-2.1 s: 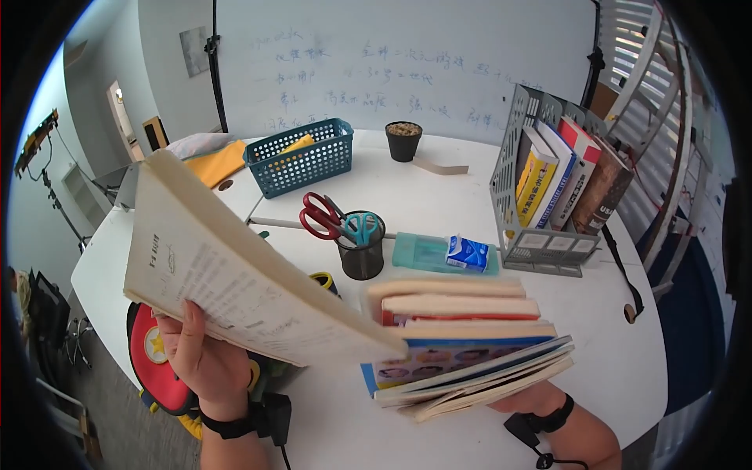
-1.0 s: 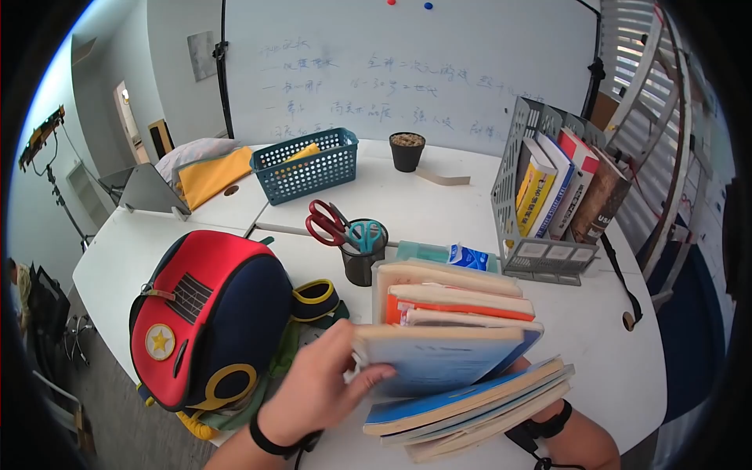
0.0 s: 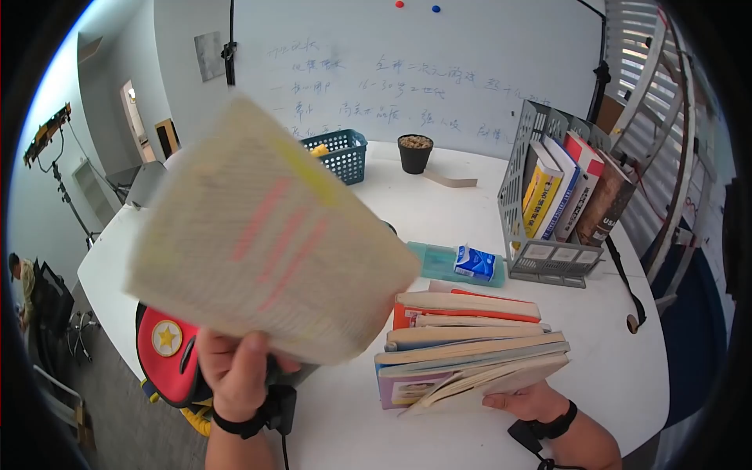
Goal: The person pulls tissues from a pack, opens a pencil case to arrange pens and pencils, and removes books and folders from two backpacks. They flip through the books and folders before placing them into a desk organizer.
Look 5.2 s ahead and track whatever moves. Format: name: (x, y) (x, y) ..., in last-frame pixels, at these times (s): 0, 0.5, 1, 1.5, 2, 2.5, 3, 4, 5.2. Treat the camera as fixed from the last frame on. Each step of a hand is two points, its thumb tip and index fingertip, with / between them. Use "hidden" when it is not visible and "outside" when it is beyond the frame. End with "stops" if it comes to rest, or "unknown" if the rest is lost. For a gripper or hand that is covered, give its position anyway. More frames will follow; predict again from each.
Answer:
stack of thick books with orange cover: (468, 317) (465, 327) (462, 318) (461, 318) (464, 316) (459, 343) (452, 334) (493, 331) (467, 347)
stack of thin white, purple and blue books: (472, 374) (473, 379) (467, 373) (471, 373) (471, 374) (471, 404) (469, 387) (471, 401) (473, 389)
worn book with highlighted text page: (270, 235) (219, 294) (237, 392) (347, 351) (374, 437) (340, 365) (286, 292) (371, 333) (462, 361)
paperback with pale blue cover: (465, 336) (460, 352) (455, 333) (457, 332) (458, 330) (455, 363) (451, 347) (490, 352) (469, 349)
left hand: (265, 334)/(269, 311) (194, 387)/(179, 329) (177, 364)/(214, 319) (318, 349)/(331, 324) (341, 422)/(362, 402) (323, 354)/(350, 335) (291, 300)/(291, 276) (329, 361)/(326, 327) (421, 435)/(413, 338)
right hand: (483, 405)/(478, 369) (480, 404)/(478, 368) (479, 402)/(478, 362) (480, 402)/(478, 362) (479, 405)/(480, 362) (478, 412)/(472, 382) (481, 413)/(469, 387) (481, 410)/(470, 385) (475, 421)/(471, 379)

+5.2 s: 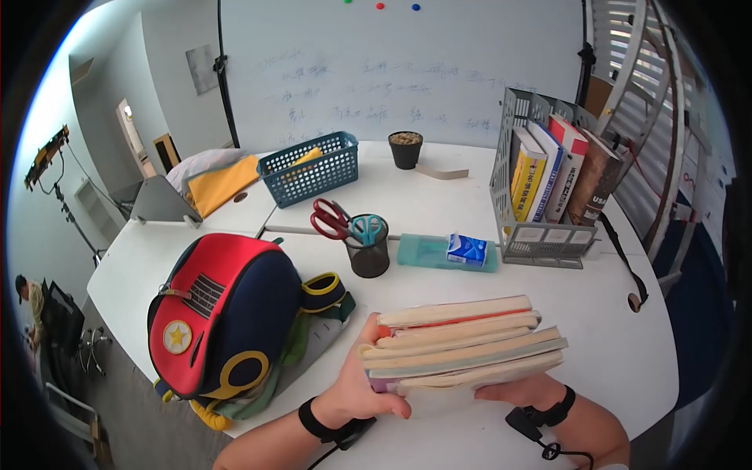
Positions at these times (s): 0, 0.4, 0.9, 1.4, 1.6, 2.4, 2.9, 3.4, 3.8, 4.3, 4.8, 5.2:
red and navy backpack: (223, 315) (223, 315) (223, 315) (223, 315) (223, 315) (223, 315) (223, 315) (223, 315) (223, 315) (223, 315) (223, 315) (227, 292)
left hand: (409, 410)/(403, 320) (405, 419)/(407, 323) (450, 355)/(435, 316) (351, 432)/(341, 385) outside unknown
right hand: (472, 402)/(466, 361) (476, 389)/(473, 345) (502, 359)/(505, 313) (562, 431)/(546, 424) outside unknown

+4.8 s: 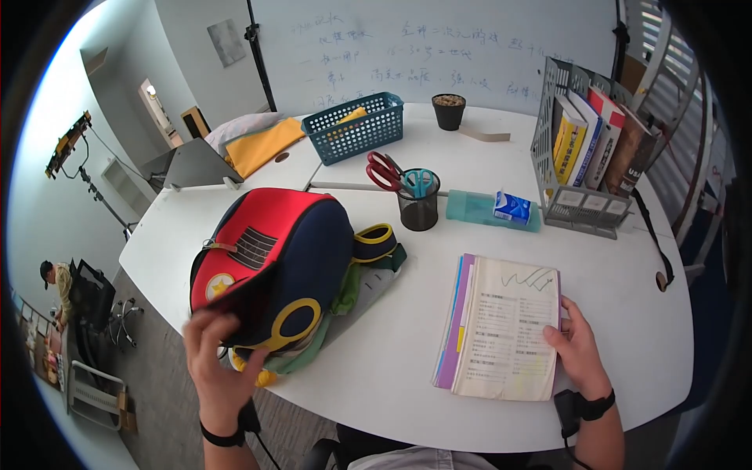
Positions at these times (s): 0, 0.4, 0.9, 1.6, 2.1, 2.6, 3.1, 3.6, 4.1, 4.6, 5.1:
red and navy backpack: (270, 264) (277, 244) (292, 254) (292, 254) (292, 254) (292, 254) (292, 254) (292, 254) (292, 254) (292, 254) (342, 281)
stack of thick books with orange cover: hidden hidden hidden (468, 316) (502, 325) (511, 328) (499, 337) (516, 349) (498, 401) (523, 358) (584, 341)
stack of thin white, purple and blue books: (501, 329) (503, 328) (517, 328) (538, 321) (602, 341) (614, 345) stops
worn book with highlighted text page: hidden hidden hidden hidden (503, 323) (511, 327) (499, 337) (515, 377) (496, 443) (523, 378) (601, 349)
left hand: (264, 348)/(246, 327) (278, 312)/(277, 291) (466, 366)/(453, 320) (475, 334)/(471, 297) (481, 347)/(453, 324) (487, 345)/(455, 301) (474, 341)/(454, 310) (465, 382)/(473, 339) (466, 413)/(472, 352) (408, 394)/(408, 331) (300, 362)/(307, 336)
right hand: (541, 331)/(553, 297) (545, 329)/(554, 300) (550, 322)/(550, 306) (573, 312)/(562, 289) (632, 329)/(645, 299) (528, 365)/(553, 309) (521, 347)/(536, 305) (516, 376)/(575, 279) (517, 390)/(517, 368) (506, 396)/(508, 360) (614, 370)/(596, 330)

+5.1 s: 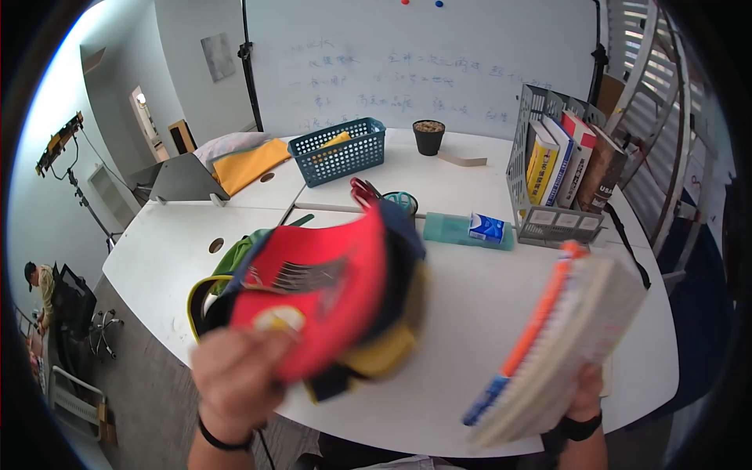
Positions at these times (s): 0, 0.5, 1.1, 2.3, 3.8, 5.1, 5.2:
red and navy backpack: (327, 294) (459, 339) (483, 276) (457, 321) (452, 333) (461, 314) (461, 313)
stack of thick books with orange cover: (558, 347) (616, 368) (468, 423) hidden hidden hidden hidden
worn book with highlighted text page: (576, 352) (634, 370) (468, 423) hidden hidden hidden hidden
left hand: (290, 364)/(298, 338) (447, 434)/(469, 409) (490, 343)/(510, 322) (392, 387)/(422, 345) (368, 340)/(372, 335) (389, 402)/(426, 388) (390, 393)/(422, 379)
right hand: (590, 370)/(570, 336) (653, 382)/(627, 352) (500, 373)/(503, 320) (498, 376)/(495, 343) (373, 322)/(417, 343) (423, 419)/(452, 428) (421, 417)/(454, 429)

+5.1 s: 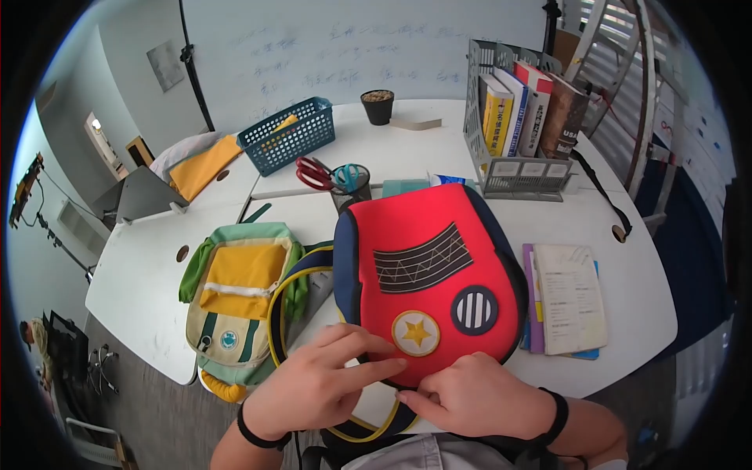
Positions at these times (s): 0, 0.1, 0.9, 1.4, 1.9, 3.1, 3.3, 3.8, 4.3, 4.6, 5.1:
red and navy backpack: (429, 280) (429, 278) (431, 278) (422, 286) (417, 293) (251, 299) stops
green and yellow backpack: (241, 300) (241, 300) (241, 300) (241, 300) (241, 300) (138, 233) (207, 241) (429, 292) (418, 294) (403, 296) (408, 305)
left hand: (365, 386)/(400, 366) (364, 376)/(394, 356) (382, 379)/(400, 377) (450, 403)/(455, 384) (443, 424)/(460, 405) (70, 266)/(70, 245) (223, 349)/(203, 300) (460, 456)/(486, 403) (350, 424)/(368, 390) (324, 358)/(323, 347) (228, 218)/(230, 204)
right hand: (405, 399)/(440, 404) (403, 397)/(442, 404) (452, 398)/(467, 395) (509, 374)/(513, 368) (498, 274)/(503, 268) (492, 327)/(495, 251) (487, 330)/(497, 257) (517, 304)/(519, 258) (553, 255)/(560, 247) (516, 296)/(516, 299) (593, 283)/(609, 263)

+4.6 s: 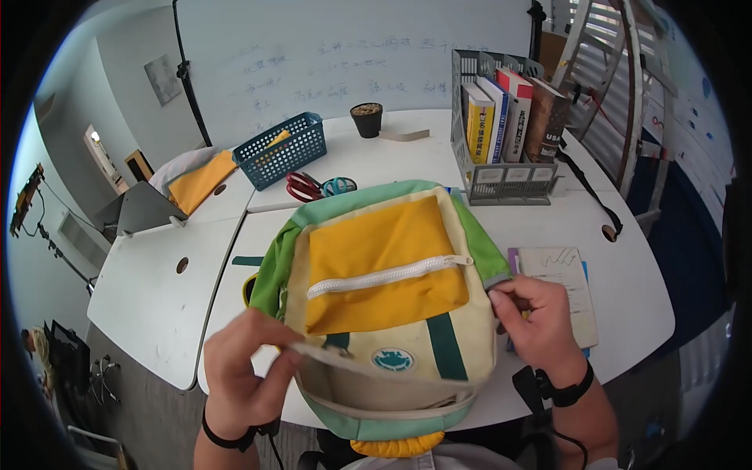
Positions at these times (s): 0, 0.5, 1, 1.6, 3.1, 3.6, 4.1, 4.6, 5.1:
green and yellow backpack: (382, 300) (388, 307) (402, 307) (390, 306) (374, 308) (375, 303) (373, 289) (378, 313) (392, 258)
stack of thin white, purple and blue books: (558, 288) (549, 302) (533, 306) (595, 302) (587, 334) (543, 361) (506, 366) (475, 435) (422, 383)
left hand: (307, 356)/(304, 344) (219, 230)/(221, 218) (251, 219)/(254, 204) (260, 222)/(259, 214) (358, 410)/(379, 379) (346, 413)/(368, 389) (355, 409)/(369, 398) (279, 211)/(296, 184) (308, 223)/(320, 220)
right hand: (491, 297)/(493, 300) (580, 283)/(597, 262) (550, 305)/(561, 286) (637, 313)/(619, 276) (610, 344)/(565, 319) (592, 378)/(551, 334) (565, 383)/(535, 328) (548, 442)/(529, 347) (494, 365)/(468, 295)

